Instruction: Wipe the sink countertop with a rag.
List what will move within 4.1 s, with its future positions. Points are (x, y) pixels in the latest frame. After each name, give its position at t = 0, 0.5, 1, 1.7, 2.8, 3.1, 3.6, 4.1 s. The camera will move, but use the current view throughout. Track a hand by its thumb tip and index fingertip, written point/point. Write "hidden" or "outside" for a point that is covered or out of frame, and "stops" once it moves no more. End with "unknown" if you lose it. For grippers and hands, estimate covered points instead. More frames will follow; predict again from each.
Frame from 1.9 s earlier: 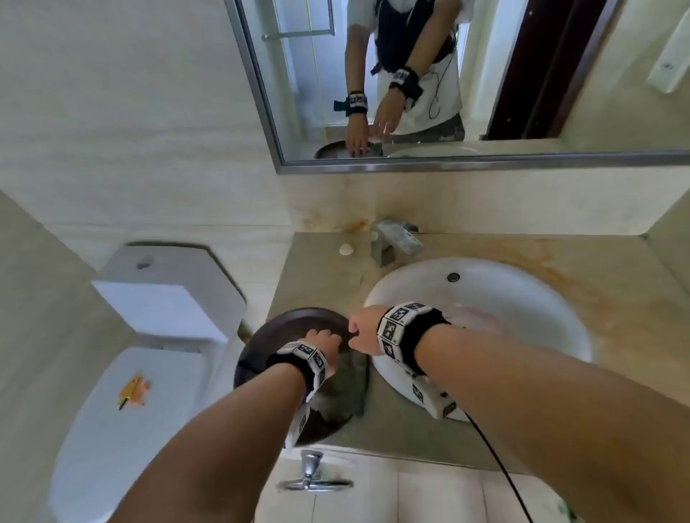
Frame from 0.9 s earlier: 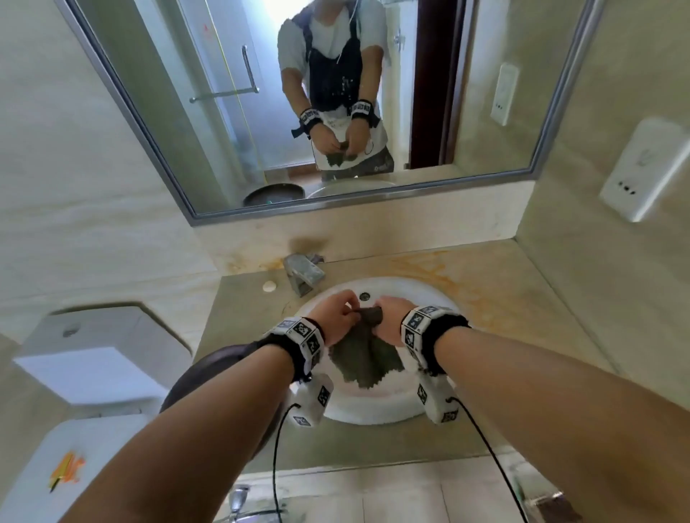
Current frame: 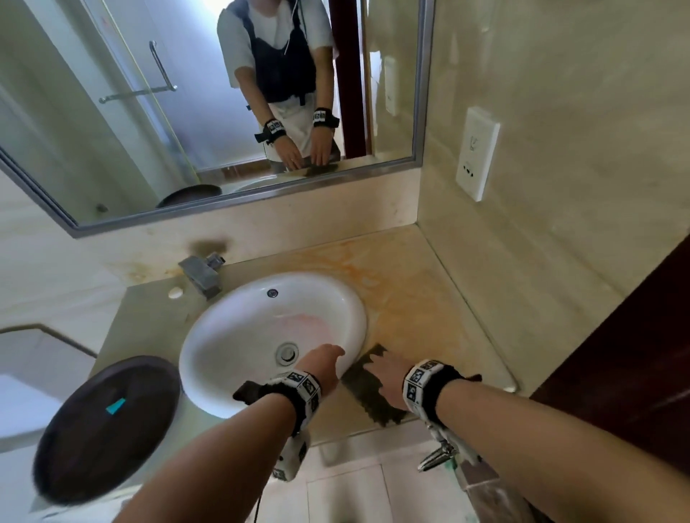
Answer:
dark green rag: (372, 388) (347, 390) (366, 377) (326, 402) (334, 405) (403, 383) (413, 385) (401, 384)
left hand: (333, 364)/(343, 344) (300, 394)/(315, 359) (279, 414)/(302, 374) (239, 461)/(256, 412) (282, 453)/(306, 408) (301, 444)/(322, 402) (361, 424)/(369, 393) (368, 417)/(376, 386)
right hand: (379, 383)/(366, 359) (329, 451)/(316, 411) (349, 433)/(338, 392) (319, 462)/(299, 423) (313, 476)/(307, 423) (374, 430)/(375, 386) (387, 418)/(384, 385) (379, 416)/(371, 383)

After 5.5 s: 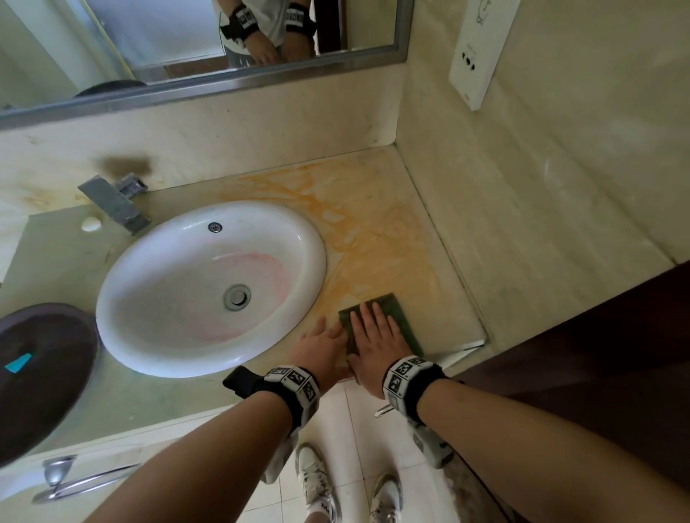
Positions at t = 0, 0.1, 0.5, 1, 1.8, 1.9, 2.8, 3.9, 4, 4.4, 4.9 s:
dark green rag: (378, 329) (385, 331) (449, 311) (404, 337) (405, 328) (427, 311) (438, 306) (330, 322) (329, 312) (348, 266) (344, 301)
left hand: (367, 371)/(356, 324) (362, 372)/(354, 323) (349, 370)/(351, 324) (350, 371)/(352, 322) (343, 370)/(344, 324) (344, 370)/(344, 325) (328, 362)/(332, 341) (362, 345)/(347, 307) (361, 333)/(346, 297) (375, 284)/(361, 252) (373, 325)/(361, 289)
right hand: (350, 353)/(356, 310) (360, 353)/(364, 311) (418, 314)/(443, 283) (376, 358)/(382, 316) (379, 345)/(382, 305) (397, 322)/(408, 286) (408, 316)/(423, 283) (372, 334)/(388, 294) (371, 333)/(388, 293) (373, 339)/(390, 311) (371, 327)/(385, 290)

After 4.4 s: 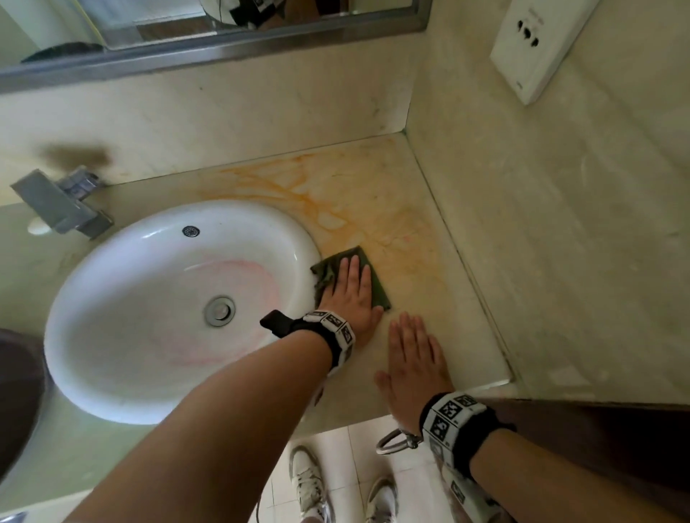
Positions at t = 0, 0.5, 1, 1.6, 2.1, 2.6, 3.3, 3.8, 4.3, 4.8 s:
dark green rag: (349, 283) (344, 327) (347, 277) (377, 313) (424, 281) (376, 304) (415, 278) (378, 331) (382, 336) (385, 344)
left hand: (381, 306)/(364, 266) (378, 358)/(365, 312) (380, 298)/(362, 259) (413, 346)/(402, 298) (441, 315)/(456, 283) (406, 333)/(410, 295) (443, 305)/(449, 270) (418, 378)/(412, 322) (387, 377)/(394, 330) (361, 337)/(367, 316)
right hand: (379, 375)/(397, 337) (376, 361)/(393, 315) (372, 389)/(393, 316) (390, 374)/(449, 313) (392, 385)/(450, 314) (390, 389)/(446, 311) (394, 391)/(444, 310) (394, 376)/(443, 310) (398, 376)/(397, 325) (400, 339)/(399, 317)

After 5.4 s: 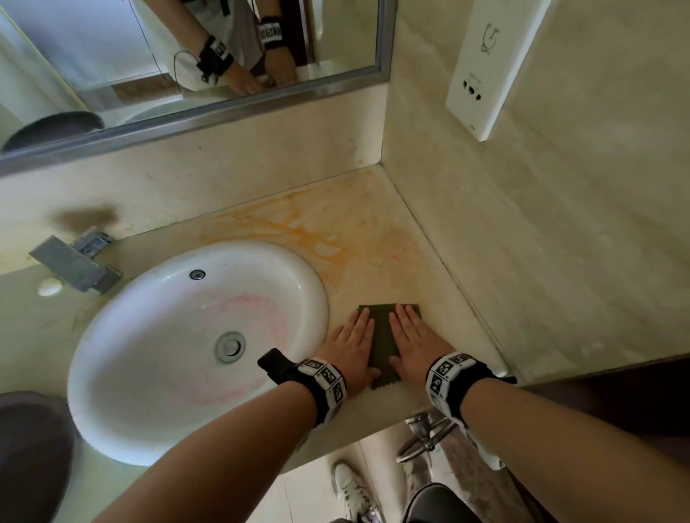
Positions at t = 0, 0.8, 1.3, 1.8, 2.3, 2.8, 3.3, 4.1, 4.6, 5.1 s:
dark green rag: (386, 341) (425, 273) (385, 282) (426, 277) (398, 239) (361, 287) (349, 288) (427, 294) (366, 299) (379, 352)
left hand: (378, 366)/(371, 316) (376, 353)/(360, 290) (377, 353)/(360, 293) (372, 350)/(360, 288) (367, 346)/(359, 285) (348, 355)/(348, 303) (341, 345)/(342, 298) (333, 349)/(337, 315) (335, 340)/(333, 324) (367, 342)/(359, 320)
right hand: (389, 354)/(395, 311) (400, 287)/(424, 255) (365, 307)/(364, 268) (401, 296)/(420, 260) (373, 260)/(385, 226) (350, 316)/(339, 281) (345, 316)/(327, 284) (413, 315)/(417, 278) (348, 325)/(344, 285) (386, 338)/(372, 311)

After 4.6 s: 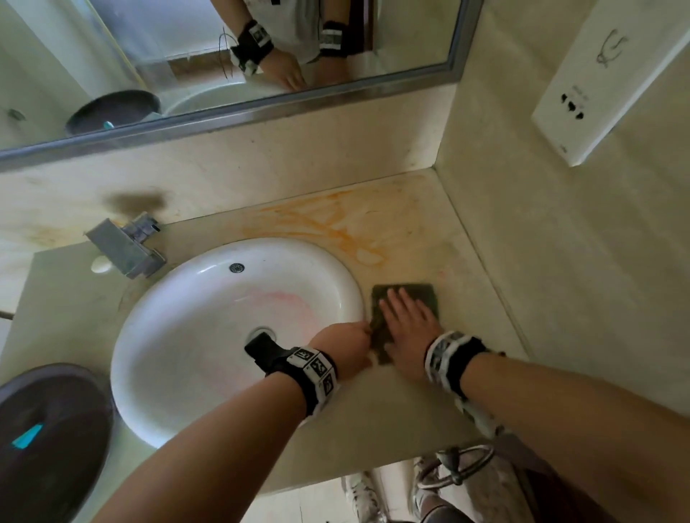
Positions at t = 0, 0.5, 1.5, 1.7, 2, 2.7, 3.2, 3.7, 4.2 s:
dark green rag: (405, 315) (415, 376) (422, 348) (483, 321) (436, 284) (461, 288) (417, 236) (414, 283) (364, 253)
left hand: (371, 357)/(369, 338) (405, 365)/(397, 339) (369, 351)/(385, 338) (363, 350)/(379, 324) (367, 342)/(376, 311) (376, 317)/(383, 287) (374, 324)/(385, 284) (373, 327)/(387, 283) (363, 298)/(368, 288)
right hand: (384, 340)/(384, 297) (425, 363)/(412, 331) (403, 376)/(406, 333) (453, 345)/(477, 307) (405, 302)/(425, 269) (426, 306)/(450, 272) (390, 250)/(403, 224) (409, 308)/(406, 276) (367, 280)/(351, 257)

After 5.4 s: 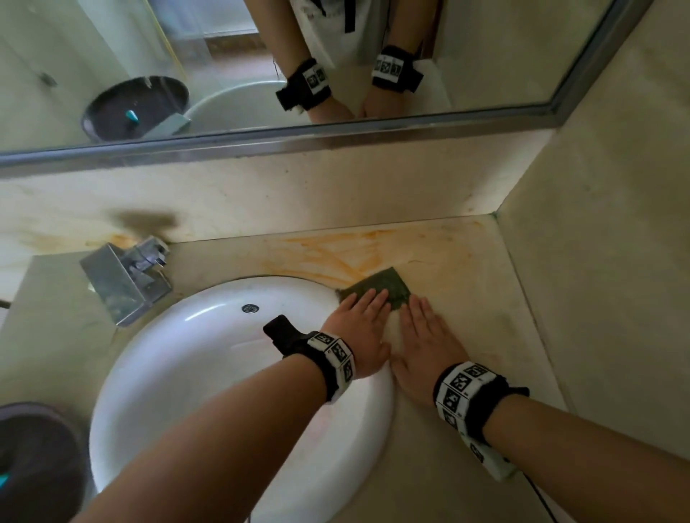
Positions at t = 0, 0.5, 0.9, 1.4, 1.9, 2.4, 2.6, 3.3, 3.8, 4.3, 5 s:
dark green rag: (374, 291) (316, 264) (309, 268) (270, 263) (231, 259) (315, 269) (330, 274) (325, 271) (363, 293) (231, 260) (286, 252)
left hand: (392, 340)/(389, 299) (339, 297)/(335, 269) (326, 297)/(330, 271) (287, 290)/(291, 265) (263, 280)/(247, 257) (330, 292)/(334, 281) (344, 301)/(350, 285) (339, 295)/(343, 284) (364, 316)/(378, 304) (249, 280)/(248, 259) (271, 273)/(277, 256)
right hand: (390, 347)/(407, 302) (369, 335)/(388, 292) (337, 320)/(346, 280) (322, 306)/(318, 270) (318, 302)/(308, 266) (330, 317)/(336, 281) (338, 323)/(350, 289) (345, 328)/(357, 290) (353, 352)/(378, 319) (353, 348)/(381, 317) (288, 274)/(281, 244)

